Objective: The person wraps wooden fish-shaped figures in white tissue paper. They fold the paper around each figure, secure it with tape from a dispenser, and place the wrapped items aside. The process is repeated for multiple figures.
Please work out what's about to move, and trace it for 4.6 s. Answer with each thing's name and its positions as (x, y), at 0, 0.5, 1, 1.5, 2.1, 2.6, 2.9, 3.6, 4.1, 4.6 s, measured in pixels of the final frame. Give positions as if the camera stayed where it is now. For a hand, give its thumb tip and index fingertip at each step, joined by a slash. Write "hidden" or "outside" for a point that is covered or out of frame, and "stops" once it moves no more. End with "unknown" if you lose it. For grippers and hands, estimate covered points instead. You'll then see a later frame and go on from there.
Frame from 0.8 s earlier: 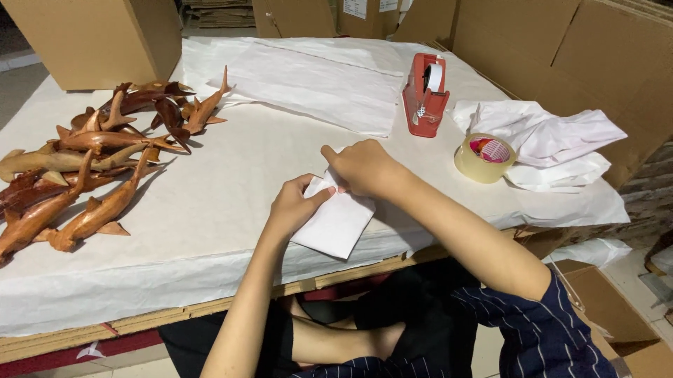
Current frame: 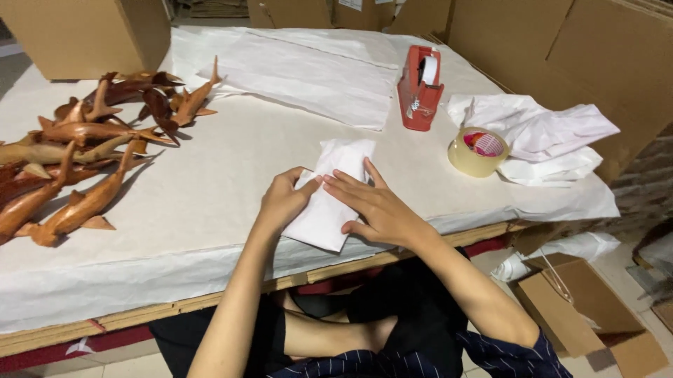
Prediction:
figure wrapped in white tissue paper: (330, 195) (329, 194) (382, 146) (509, 74) (483, 91) (487, 79) (488, 90) (477, 88) (463, 88) (451, 88)
left hand: (318, 180)/(321, 179) (312, 179)/(304, 166) (250, 156)/(265, 157) (309, 193)/(309, 183) (322, 202)/(320, 190) (321, 211)/(318, 194) (321, 215)/(318, 198) (325, 215)/(321, 198) (329, 214)/(323, 198) (330, 214)/(319, 204)
right hand: (339, 238)/(322, 186) (332, 248)/(322, 189) (402, 130)/(397, 137) (524, 66)/(527, 69) (506, 77)/(560, 78) (523, 90)/(536, 76) (527, 97)/(535, 89) (486, 68)/(494, 66) (463, 86)/(466, 77) (453, 89)/(457, 77)

